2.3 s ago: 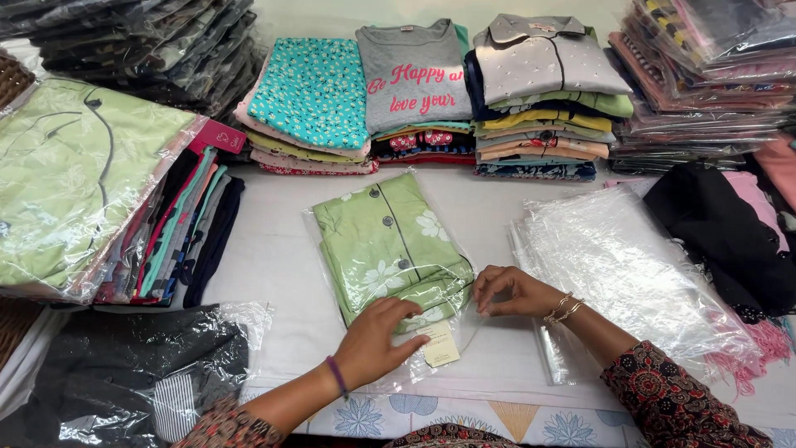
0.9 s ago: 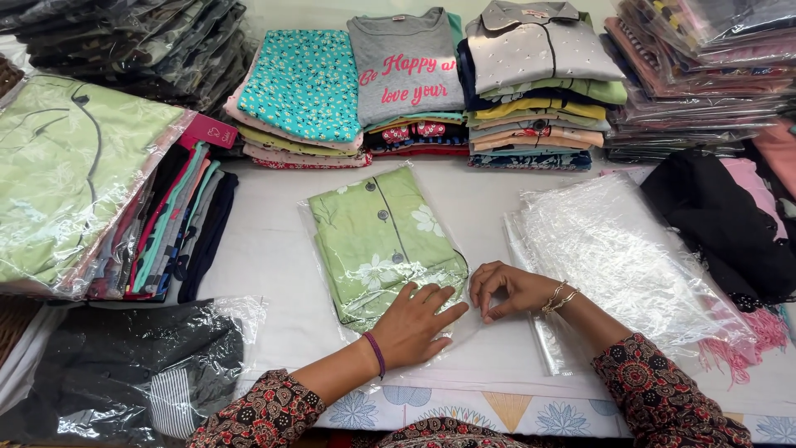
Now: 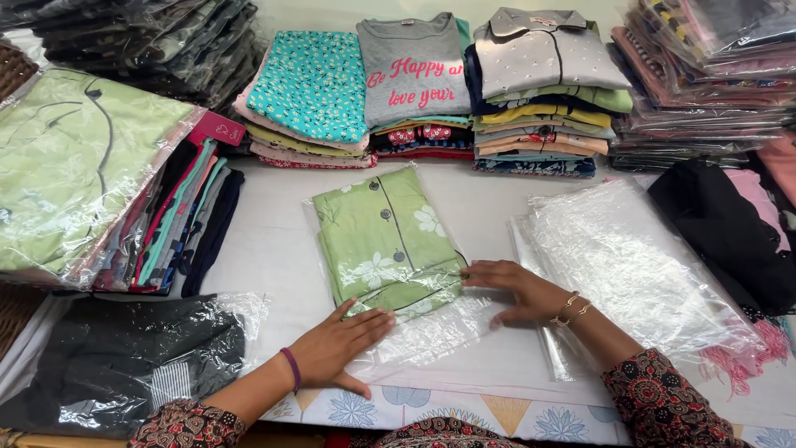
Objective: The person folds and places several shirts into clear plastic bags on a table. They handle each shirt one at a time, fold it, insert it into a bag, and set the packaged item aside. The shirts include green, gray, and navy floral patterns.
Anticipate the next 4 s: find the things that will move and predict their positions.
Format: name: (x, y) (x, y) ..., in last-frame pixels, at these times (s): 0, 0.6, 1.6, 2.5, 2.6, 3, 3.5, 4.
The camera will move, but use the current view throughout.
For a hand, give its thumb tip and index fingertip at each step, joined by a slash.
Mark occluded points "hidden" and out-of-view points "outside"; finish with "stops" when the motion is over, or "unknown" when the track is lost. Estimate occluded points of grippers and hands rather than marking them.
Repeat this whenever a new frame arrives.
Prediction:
green floral shirt in clear bag: (388, 246) (400, 251) (400, 253) (325, 144) (209, 85) (20, 172) (18, 168) (15, 164)
left hand: (377, 397)/(395, 320) (386, 403)/(392, 363) (387, 346)/(398, 314) (259, 91)/(274, 59) (71, 37)/outside outside unknown
right hand: (488, 325)/(464, 288) (491, 278)/(491, 281) (480, 279)/(494, 284) (517, 253)/(518, 234) (516, 256)/(516, 237) (515, 261)/(513, 246) (444, 270)/(442, 226) (266, 270)/(246, 242)

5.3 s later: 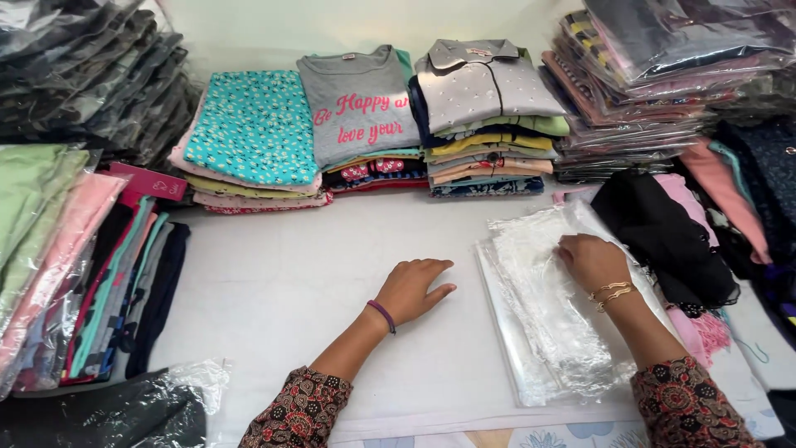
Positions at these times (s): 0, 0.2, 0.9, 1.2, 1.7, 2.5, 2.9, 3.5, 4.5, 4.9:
clear plastic bag: (553, 299) (562, 287) (641, 352) (700, 340) (554, 323) (395, 291) (11, 295) (338, 304) (337, 317) (337, 317)
gray dotted collared shirt: (485, 85) (485, 85) (485, 85) (485, 85) (485, 85) (485, 85) (485, 85) (485, 85) (486, 87) (501, 93)
left hand: (454, 289)/(451, 266) (453, 286)/(450, 269) (514, 276)/(506, 249) (553, 281)/(540, 251) (411, 260)/(458, 250) (354, 288)/(350, 278) (30, 367)/(61, 327) (391, 336)/(394, 321) (465, 146)/(456, 92) (459, 129)/(464, 96)
right hand: (557, 252)/(561, 244) (610, 222)/(614, 222) (680, 288)/(648, 271) (723, 309)/(695, 291) (688, 254)/(656, 230) (465, 254)/(477, 212) (415, 346)/(410, 320) (423, 318)/(424, 279) (555, 109)/(550, 99) (533, 112)/(527, 87)

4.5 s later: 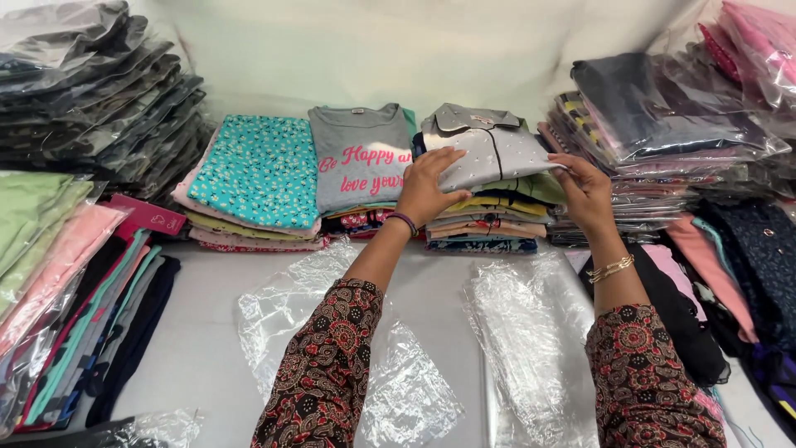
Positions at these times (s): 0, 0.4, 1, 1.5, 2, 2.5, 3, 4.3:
clear plastic bag: (336, 342) (336, 342) (336, 342) (336, 342) (329, 360) (323, 366) (325, 337) (331, 325)
gray dotted collared shirt: (491, 149) (507, 155) (435, 301) (390, 368) (446, 386) outside (451, 343) outside
left hand: (467, 200)/(462, 149) (463, 183)/(470, 153) (379, 290)/(382, 280) (410, 407)/(385, 336) (371, 436)/(365, 410) (389, 433)/(384, 400) (377, 434)/(375, 429) (298, 392)/(259, 356)
right hand: (556, 172)/(551, 163) (534, 173)/(530, 150) (499, 245)/(490, 235) (400, 347)/(406, 338) (487, 389)/(477, 365) outside (526, 395)/(510, 364) outside/(545, 420)

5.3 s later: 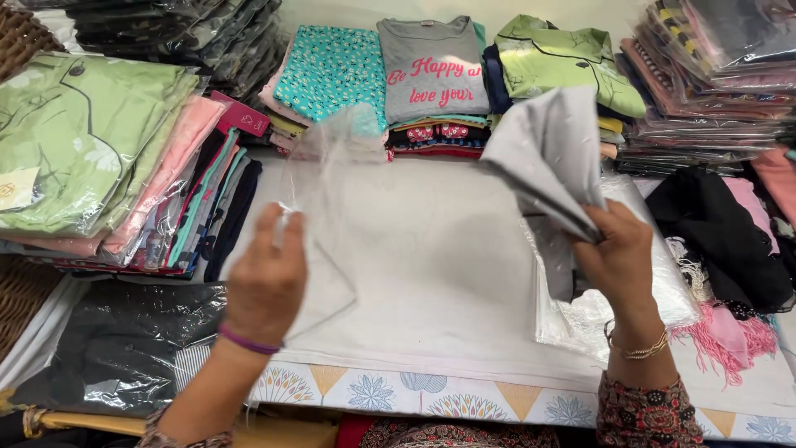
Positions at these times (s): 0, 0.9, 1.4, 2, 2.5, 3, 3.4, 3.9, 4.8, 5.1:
clear plastic bag: (317, 224) (397, 218) (412, 228) (425, 260) (420, 257) (406, 246) (406, 246) (396, 226) (400, 219) (416, 206)
gray dotted collared shirt: (553, 168) (503, 269) (457, 252) (431, 260) (407, 244) (390, 230) (395, 228) (397, 226) (401, 218) (418, 206)
left hand: (293, 236)/(297, 219) (460, 253)/(468, 240) (517, 285)/(528, 252) (413, 238)/(407, 211) (325, 237)/(328, 220) (398, 328)/(412, 270) (389, 330)/(414, 302) (352, 294)/(366, 287) (419, 303)/(425, 263) (407, 246)/(418, 222)
right hand: (565, 235)/(565, 212) (523, 305)/(510, 284) (490, 297)/(488, 284) (453, 291)/(444, 252) (421, 330)/(403, 289) (415, 283)/(422, 242) (531, 261)/(510, 243) (479, 260)/(470, 260) (460, 258)/(458, 242) (479, 238)/(477, 220)

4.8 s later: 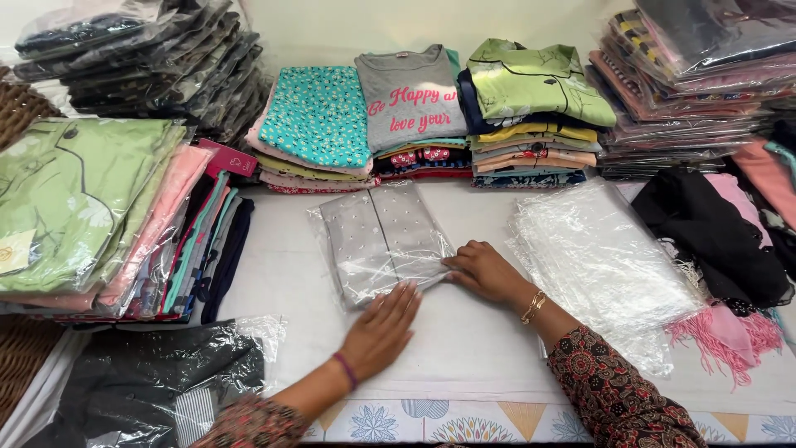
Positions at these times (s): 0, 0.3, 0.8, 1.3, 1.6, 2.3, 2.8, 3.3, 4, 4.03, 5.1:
clear plastic bag: (386, 245) (402, 233) (425, 243) (403, 262) (400, 257) (404, 259) (396, 265) (408, 267) (228, 142) (181, 130) hidden
gray dotted collared shirt: (386, 245) (402, 233) (425, 245) (403, 265) (400, 260) (404, 264) (397, 267) (408, 267) (228, 142) (181, 130) hidden
left hand: (411, 328)/(412, 287) (393, 272)/(403, 247) (369, 240)/(369, 226) (387, 237)/(376, 212) (388, 238)/(375, 213) (384, 238)/(371, 214) (380, 231)/(368, 216) (354, 243)/(332, 251) (158, 166)/(125, 134) (108, 166)/(65, 135) unknown
right hand: (447, 279)/(445, 263) (463, 258)/(460, 240) (412, 173)/(407, 139) (400, 236)/(407, 208) (402, 236)/(412, 207) (460, 193)/(467, 207) (422, 216)/(435, 196) (466, 217)/(473, 200) (473, 214)/(471, 209) (472, 214)/(471, 210) (511, 155)/(518, 135)

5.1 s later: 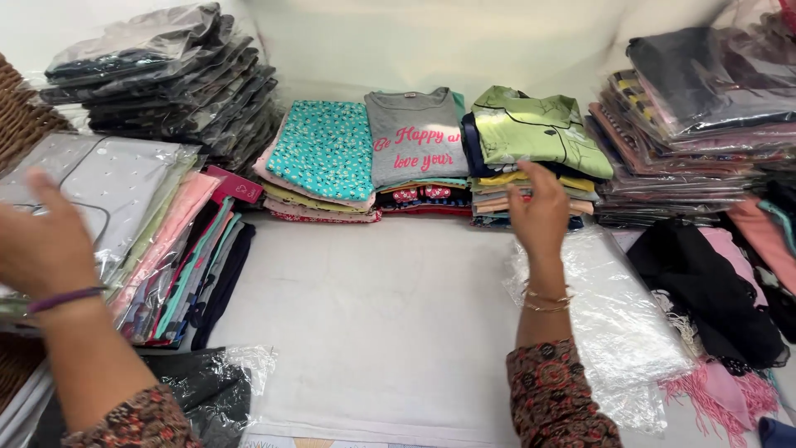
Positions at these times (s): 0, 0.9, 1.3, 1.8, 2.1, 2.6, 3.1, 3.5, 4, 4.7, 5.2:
clear plastic bag: hidden (713, 253) (569, 280) (394, 277) (365, 297) (375, 283) (361, 242) (290, 312) (331, 273) (351, 294) (351, 294)
green collared shirt with black piping: (535, 133) (535, 133) (535, 133) (535, 133) (535, 133) (535, 133) (535, 133) (535, 133) (524, 119) (534, 107) (528, 137)
right hand: (507, 187)/(515, 168) (788, 236)/(769, 243) (580, 233)/(544, 243) (450, 223)/(455, 190) (411, 307)/(406, 272) (508, 221)/(507, 206) (389, 308)/(384, 268) (405, 287)/(399, 253) (588, 162)/(588, 135) (591, 131)/(588, 118) (564, 166)/(559, 150)

